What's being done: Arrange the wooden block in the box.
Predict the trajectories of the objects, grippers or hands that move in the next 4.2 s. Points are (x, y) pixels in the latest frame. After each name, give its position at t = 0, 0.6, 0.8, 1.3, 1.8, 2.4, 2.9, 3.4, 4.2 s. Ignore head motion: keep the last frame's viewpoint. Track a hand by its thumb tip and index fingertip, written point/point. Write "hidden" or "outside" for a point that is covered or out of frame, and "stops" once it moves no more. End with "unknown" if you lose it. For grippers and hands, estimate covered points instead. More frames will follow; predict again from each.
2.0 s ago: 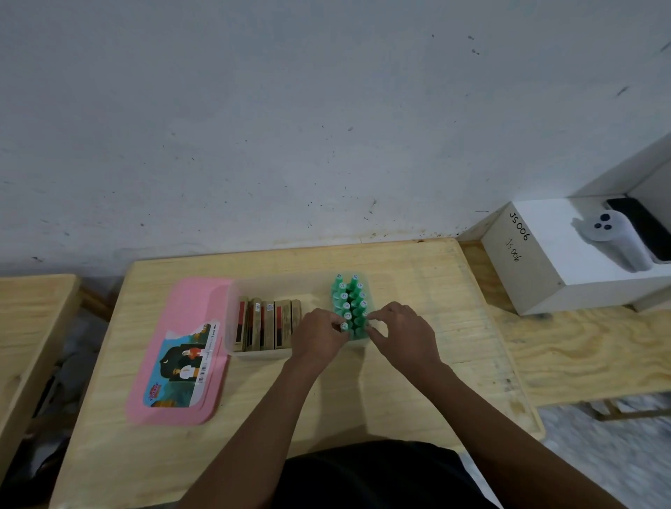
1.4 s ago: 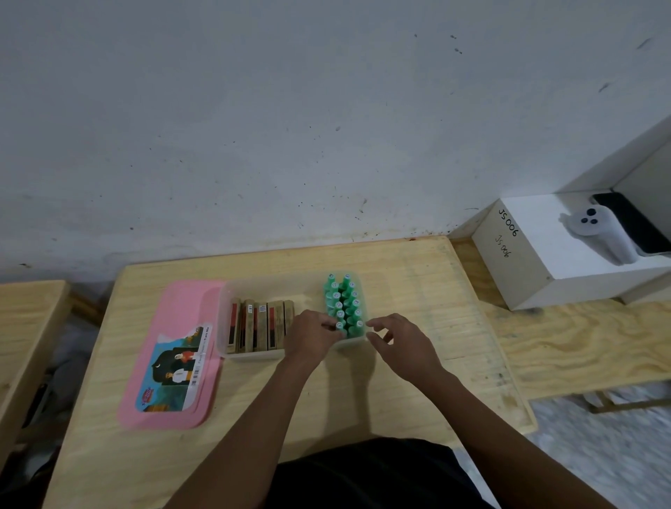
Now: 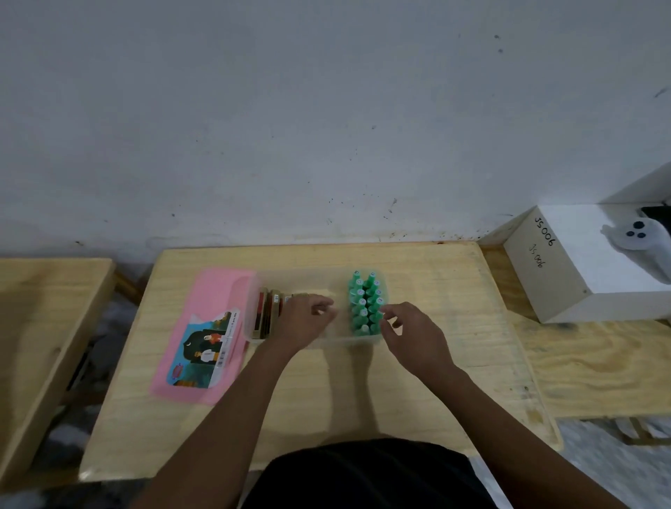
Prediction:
left hand: (336, 310)/(332, 303) (247, 317)/(250, 330) (246, 318)/(251, 325) (245, 317)/(251, 322) (246, 316)/(250, 328) (247, 315)/(246, 315) stops
right hand: (382, 320)/(378, 308) (278, 321)/(279, 327) (267, 316)/(277, 325) (280, 309)/(282, 315) (269, 314)/(271, 327) (285, 316)/(281, 316) (284, 320)/(280, 301) (276, 331)/(281, 307) (285, 333)/(291, 294)

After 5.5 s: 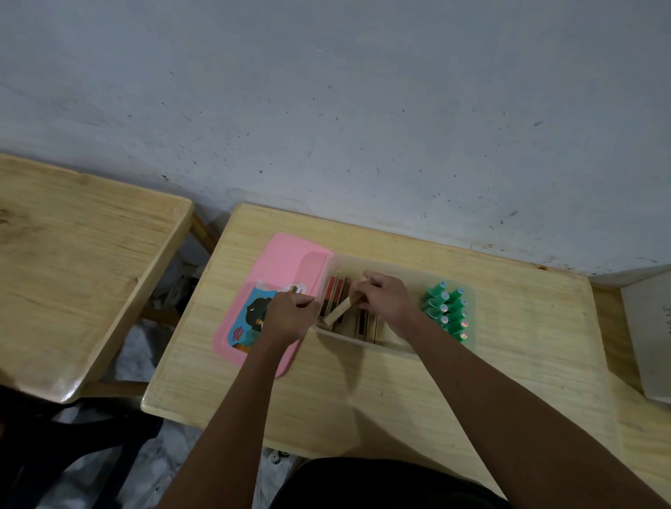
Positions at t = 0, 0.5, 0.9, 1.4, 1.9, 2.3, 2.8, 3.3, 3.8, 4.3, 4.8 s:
wooden block with red and black stripe: (344, 307) (359, 314) (342, 304) stops
wooden block with red and black stripe: (363, 322) (363, 322) (363, 322) (363, 322) (363, 322) (361, 313) (352, 307) stops
wooden block with red and black stripe: (372, 325) (372, 325) (372, 325) (372, 325) (372, 325) (372, 325) (369, 320) (370, 314) (362, 310) (365, 318) (364, 319)
left hand: (318, 300)/(322, 312) (318, 299)/(318, 303) (319, 298)/(319, 300) (319, 298)/(320, 301) (318, 299)/(317, 301) (318, 299)/(316, 300) (319, 298)/(318, 299) (319, 298)/(317, 297) (318, 299)/(320, 304) (318, 298)/(318, 299) (318, 299)/(320, 307)
right hand: (357, 284)/(364, 276) (356, 281)/(365, 278) (337, 282)/(357, 275) (346, 288)/(354, 291) (349, 288)/(355, 281) (365, 310)/(363, 307) (374, 297)/(361, 292) (367, 311)/(382, 286) (361, 299)/(366, 286) (353, 289)/(360, 285) (354, 303)/(350, 300)

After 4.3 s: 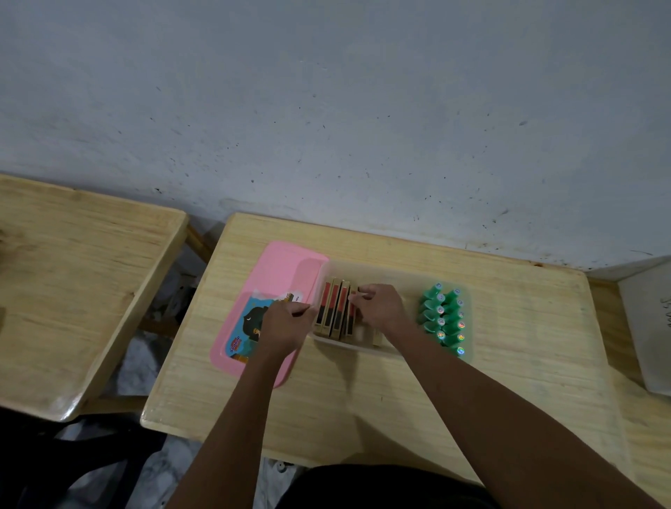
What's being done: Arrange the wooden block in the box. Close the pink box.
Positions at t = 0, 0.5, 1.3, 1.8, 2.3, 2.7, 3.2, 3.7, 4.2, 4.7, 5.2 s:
wooden block with red and black stripe: (361, 323) (360, 324) (370, 317) (379, 309) (377, 303) (378, 300) (367, 308) (357, 309) stops
left hand: (314, 305)/(314, 306) (313, 306)/(316, 314) (314, 307)/(314, 317) (314, 307)/(316, 311) (314, 308)/(319, 320) (315, 308)/(320, 320) (314, 307)/(320, 319) (314, 307)/(319, 319) (313, 306)/(314, 307) (301, 297)/(303, 317) (278, 312)/(237, 303)
right hand: (349, 295)/(356, 290) (351, 308)/(346, 305) (365, 299)/(366, 289) (375, 316)/(384, 325) (371, 305)/(374, 306) (371, 308)/(380, 310) (369, 308)/(369, 315) (360, 310)/(362, 313) (361, 322)/(362, 313) (360, 310)/(368, 304) (332, 346)/(330, 339)

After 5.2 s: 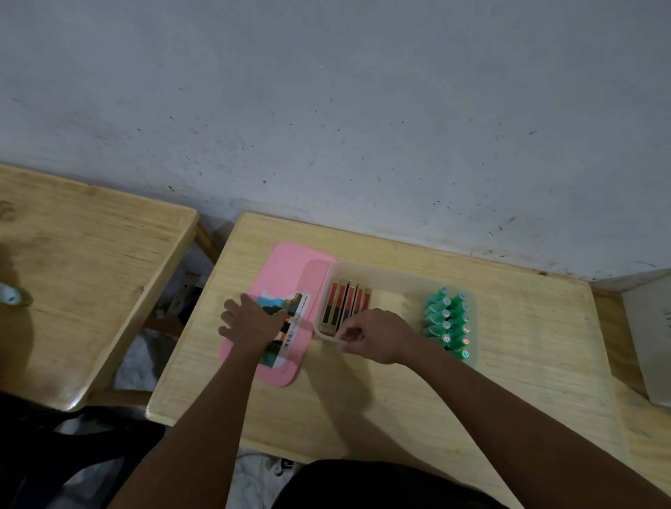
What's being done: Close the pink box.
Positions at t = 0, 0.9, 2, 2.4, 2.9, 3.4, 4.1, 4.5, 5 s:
pink lid with picture sticker: (278, 312) (274, 262) (403, 322) (398, 317) (397, 314) (394, 313) (394, 315) (405, 309) (420, 263)
clear plastic box: (396, 311) (396, 311) (396, 311) (396, 311) (396, 311) (396, 311) (396, 311) (404, 317) (419, 271)
left hand: (285, 311)/(245, 301) (259, 235)/(251, 241) (335, 296)/(333, 295) (333, 292)/(334, 294) (339, 287)/(332, 271) (352, 286)/(342, 258) (349, 284)/(339, 258) (335, 276)/(342, 295) (354, 238)/(362, 254)
right hand: (339, 345)/(336, 339) (376, 297)/(373, 289) (485, 329)/(468, 329) (471, 321)/(466, 320) (463, 318)/(478, 291) (441, 304)/(457, 283) (443, 306)/(456, 295) (465, 309)/(459, 308) (475, 263)/(470, 267)

